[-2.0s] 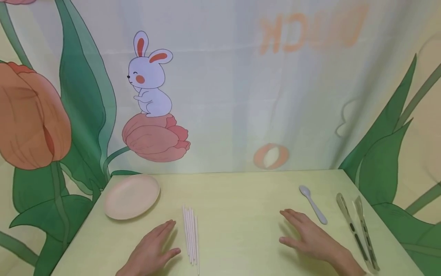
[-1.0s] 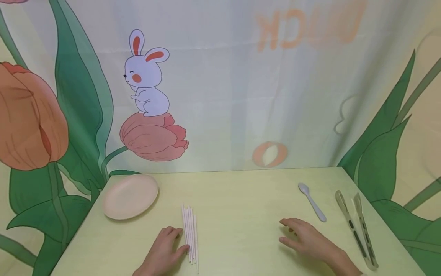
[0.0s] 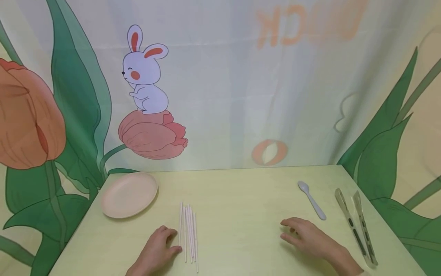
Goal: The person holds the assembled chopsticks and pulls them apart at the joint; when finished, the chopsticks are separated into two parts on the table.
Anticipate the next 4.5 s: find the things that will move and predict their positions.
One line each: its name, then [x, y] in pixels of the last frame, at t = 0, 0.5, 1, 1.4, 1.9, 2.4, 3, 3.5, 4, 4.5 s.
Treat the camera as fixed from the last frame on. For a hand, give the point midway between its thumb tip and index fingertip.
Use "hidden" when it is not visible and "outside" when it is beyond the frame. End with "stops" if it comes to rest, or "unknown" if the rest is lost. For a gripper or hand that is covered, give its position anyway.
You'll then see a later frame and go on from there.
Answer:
white chopstick tip half: [180, 238] [173, 240] [167, 240] [163, 236] [172, 225] [184, 219] [201, 216] [213, 212] [218, 212] [218, 211]
white chopstick handle half: [181, 214] [181, 213] [180, 215] [183, 211] [198, 205] [212, 207] [229, 211] [241, 209] [243, 209] [238, 210]
left hand: [183, 233] [175, 237] [169, 237] [166, 231] [174, 222] [183, 216] [197, 212] [207, 208] [214, 207] [213, 207]
right hand: [275, 222] [276, 224] [278, 225] [274, 219] [265, 207] [256, 201] [246, 201] [241, 203] [237, 205] [235, 207]

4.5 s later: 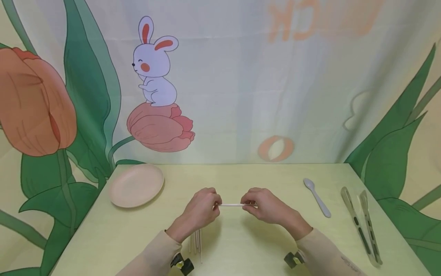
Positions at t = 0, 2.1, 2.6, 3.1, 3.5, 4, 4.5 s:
white chopstick tip half: [223, 205] [203, 198] [209, 200] [213, 202] [219, 203] [224, 205] [226, 207]
white chopstick handle half: [243, 205] [276, 194] [267, 201] [269, 209] [271, 218] [271, 228] [271, 235]
left hand: [219, 201] [204, 193] [211, 195] [216, 199] [220, 200] [225, 201] [226, 203]
right hand: [241, 202] [267, 191] [260, 198] [261, 204] [264, 213] [266, 222] [265, 228]

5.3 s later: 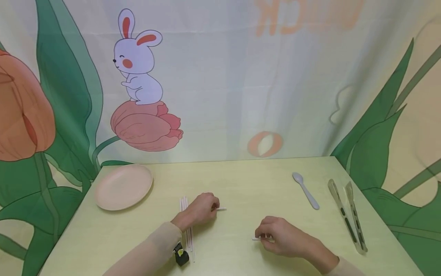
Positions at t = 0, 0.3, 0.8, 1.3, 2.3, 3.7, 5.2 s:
white chopstick handle half: [263, 239] [260, 243] [259, 245] [259, 245] [260, 248] stops
white chopstick tip half: [181, 240] [181, 240] [181, 240] [181, 240] [181, 240] [181, 239] [175, 230]
left hand: [218, 204] [218, 206] [218, 205] [213, 201] [190, 203] [184, 221] [178, 224]
right hand: [256, 232] [254, 235] [253, 237] [255, 237] [256, 240] stops

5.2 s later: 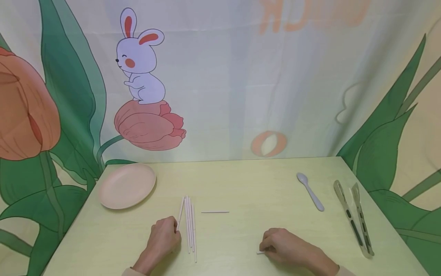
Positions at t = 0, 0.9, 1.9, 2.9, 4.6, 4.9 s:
white chopstick handle half: [263, 253] [263, 253] [272, 251] stops
white chopstick tip half: [177, 230] [171, 226] [183, 212] [201, 208] [218, 204] [180, 194]
white chopstick handle half: [182, 208] [179, 206] [199, 195] [221, 198] [237, 203] [275, 192]
left hand: [180, 223] [175, 218] [187, 207] [201, 204] [214, 198] [183, 191]
right hand: [259, 244] [259, 241] [254, 221] [239, 203] [236, 195] [269, 189]

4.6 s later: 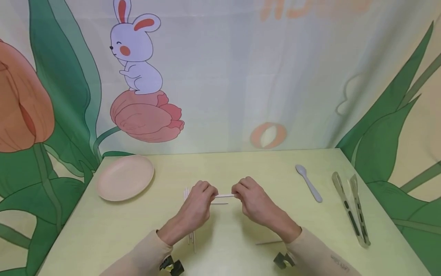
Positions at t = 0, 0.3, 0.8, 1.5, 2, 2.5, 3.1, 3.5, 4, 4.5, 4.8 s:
white chopstick tip half: [217, 197] [179, 187] [190, 192] [199, 196] [206, 197] [210, 197] [214, 197] [215, 198] stops
white chopstick handle half: [236, 195] [274, 184] [266, 192] [266, 197] [267, 203] [268, 211] [269, 218] [269, 223] [268, 225] [268, 227] [267, 230]
left hand: [213, 190] [182, 184] [191, 188] [200, 191] [206, 193] [210, 193] [213, 192] [214, 193] stops
right hand: [235, 188] [268, 181] [262, 187] [262, 192] [263, 198] [263, 206] [264, 213] [264, 216] [263, 219] [263, 221] [263, 223]

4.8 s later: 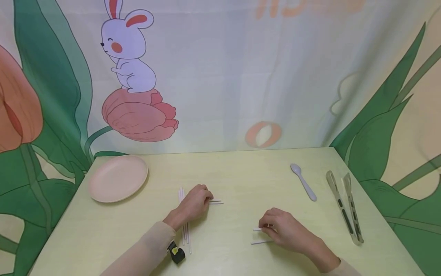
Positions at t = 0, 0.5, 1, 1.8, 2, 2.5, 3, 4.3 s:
white chopstick handle half: [263, 229] [262, 232] [261, 235] [261, 235] [259, 236] [259, 237] stops
left hand: [212, 194] [212, 195] [212, 195] [204, 192] [196, 194] [185, 204] [185, 209] [185, 215]
right hand: [258, 222] [257, 226] [256, 227] [256, 228] [255, 229] [255, 230] stops

